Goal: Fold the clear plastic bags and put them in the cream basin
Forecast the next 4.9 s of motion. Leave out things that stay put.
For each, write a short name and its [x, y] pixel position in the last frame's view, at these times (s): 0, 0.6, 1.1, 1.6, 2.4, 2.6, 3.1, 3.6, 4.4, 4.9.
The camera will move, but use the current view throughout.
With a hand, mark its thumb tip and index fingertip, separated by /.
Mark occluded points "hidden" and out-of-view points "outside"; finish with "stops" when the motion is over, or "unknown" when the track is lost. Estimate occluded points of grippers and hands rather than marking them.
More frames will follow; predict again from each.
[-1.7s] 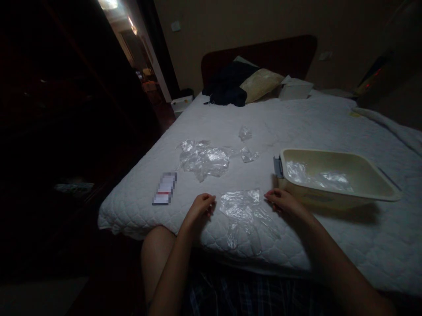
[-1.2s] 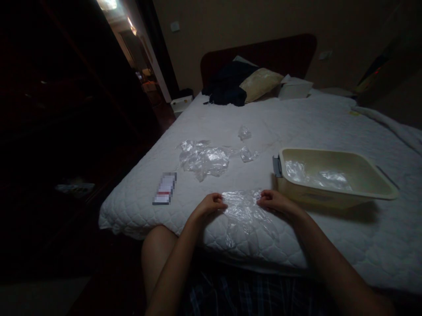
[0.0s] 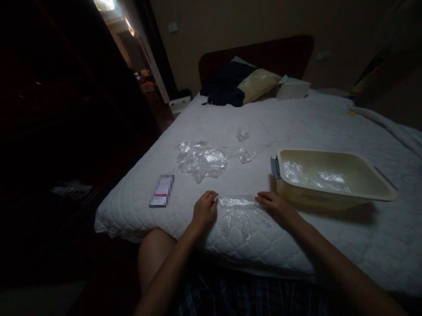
left hand: [215, 203]/[221, 196] [220, 212]/[226, 207] [220, 212]/[226, 207] [220, 211]/[225, 207] [217, 200]/[215, 194] [223, 202]/[219, 191] [225, 200]/[218, 188] [222, 203]/[219, 200] [212, 213]/[223, 208] [217, 222]/[225, 217]
right hand: [263, 205]/[255, 198] [258, 192]/[253, 190] [241, 200]/[242, 203] [260, 192]/[258, 195] [253, 198]/[256, 199] [253, 199]/[256, 198] [253, 205]/[256, 202] [254, 209]/[253, 203] [262, 208]/[257, 209] [244, 207]/[239, 203]

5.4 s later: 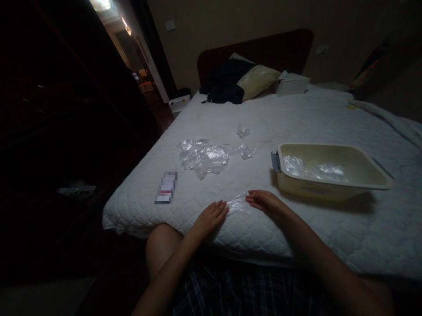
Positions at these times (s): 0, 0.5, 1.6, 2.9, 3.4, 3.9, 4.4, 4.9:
clear plastic glove: [238, 205] [239, 203] [240, 203] [232, 186] [232, 185] [234, 189] [234, 190] [235, 193]
left hand: [221, 217]/[229, 211] [222, 217]/[229, 212] [233, 204]/[235, 199] [229, 191]/[230, 196] [230, 201]/[235, 189] [229, 198]/[233, 189] [229, 194]/[233, 189] [231, 191]/[230, 195]
right hand: [251, 195]/[250, 193] [250, 196]/[253, 194] [250, 200]/[242, 194] [241, 198]/[235, 191] [240, 198]/[232, 189] [240, 197]/[234, 187] [242, 199]/[239, 188] [243, 193]/[245, 184]

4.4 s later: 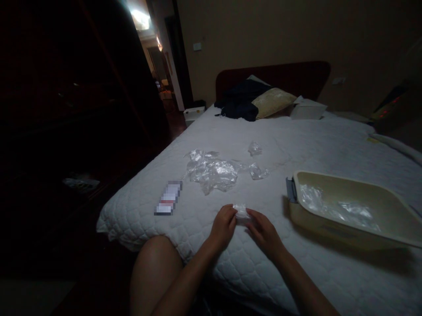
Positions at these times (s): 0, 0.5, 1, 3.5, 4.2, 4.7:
clear plastic glove: [241, 213] [242, 217] [248, 224] hidden hidden hidden
left hand: [235, 217]/[240, 212] [238, 215]/[236, 219] [240, 220]/[239, 222] [236, 218]/[237, 223] [223, 211]/[224, 215] [206, 212]/[208, 217]
right hand: [249, 225]/[247, 212] [252, 221]/[254, 209] [253, 218]/[256, 214] unknown

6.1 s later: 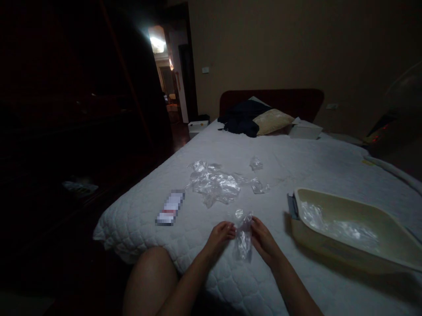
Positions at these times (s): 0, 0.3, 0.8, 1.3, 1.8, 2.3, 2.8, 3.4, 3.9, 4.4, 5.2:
clear plastic glove: [243, 235] [242, 238] [231, 229] [232, 232] [233, 232] [232, 229] [231, 227] [232, 227] [232, 238] [242, 235] [242, 233]
left hand: [232, 224]/[235, 226] [237, 231]/[233, 230] [223, 223]/[223, 228] [223, 225]/[223, 232] [233, 232]/[228, 234] [224, 231]/[221, 230] [223, 230]/[222, 225] [223, 230]/[222, 227] [209, 227]/[213, 234] [206, 223]/[215, 229] [230, 215]/[228, 223]
right hand: [249, 223]/[245, 219] [247, 224]/[244, 221] [252, 226]/[250, 222] [240, 236]/[238, 233] [246, 228]/[244, 230] [250, 224]/[250, 221] [259, 223]/[255, 220] [254, 230]/[253, 217] [256, 223]/[256, 223] [262, 220]/[263, 223] [259, 221]/[256, 219]

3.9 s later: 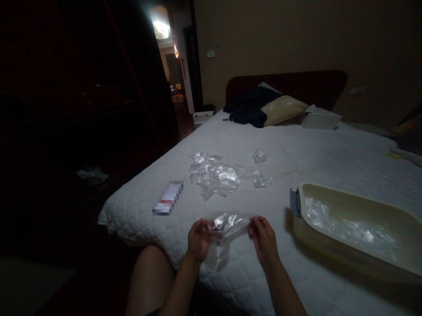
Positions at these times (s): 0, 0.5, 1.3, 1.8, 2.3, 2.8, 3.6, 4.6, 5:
clear plastic glove: [225, 233] [236, 230] [236, 228] [233, 224] [234, 221] [234, 222] [239, 224] [242, 235] [245, 235]
left hand: [204, 219]/[207, 226] [200, 216]/[209, 223] [227, 208]/[224, 216] [221, 201]/[222, 210] [220, 203]/[221, 205] [220, 211]/[223, 206] [221, 216]/[224, 217] [222, 233]/[223, 226] [234, 217]/[228, 222]
right hand: [254, 218]/[254, 219] [260, 216]/[261, 219] [256, 216]/[254, 215] [254, 222]/[254, 222] [256, 214]/[252, 215] [252, 217]/[252, 216] [261, 231]/[263, 224] [270, 255]/[273, 255] [242, 264]/[252, 265]

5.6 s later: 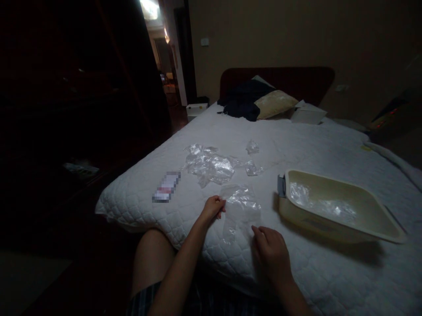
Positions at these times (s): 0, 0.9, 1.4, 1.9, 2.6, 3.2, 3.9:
clear plastic glove: [240, 212] [239, 217] [241, 219] [242, 218] [236, 220] stops
left hand: [226, 201]/[224, 204] [228, 199]/[224, 204] [225, 199]/[221, 202] [223, 193]/[222, 197] [222, 190]/[222, 193] [221, 192]/[222, 189] [222, 194]/[223, 193]
right hand: [258, 237]/[252, 229] [255, 215]/[252, 215] [264, 210]/[263, 209] [261, 201]/[260, 201] [250, 196]/[250, 199] [255, 200]/[252, 197] [248, 202]/[249, 203]

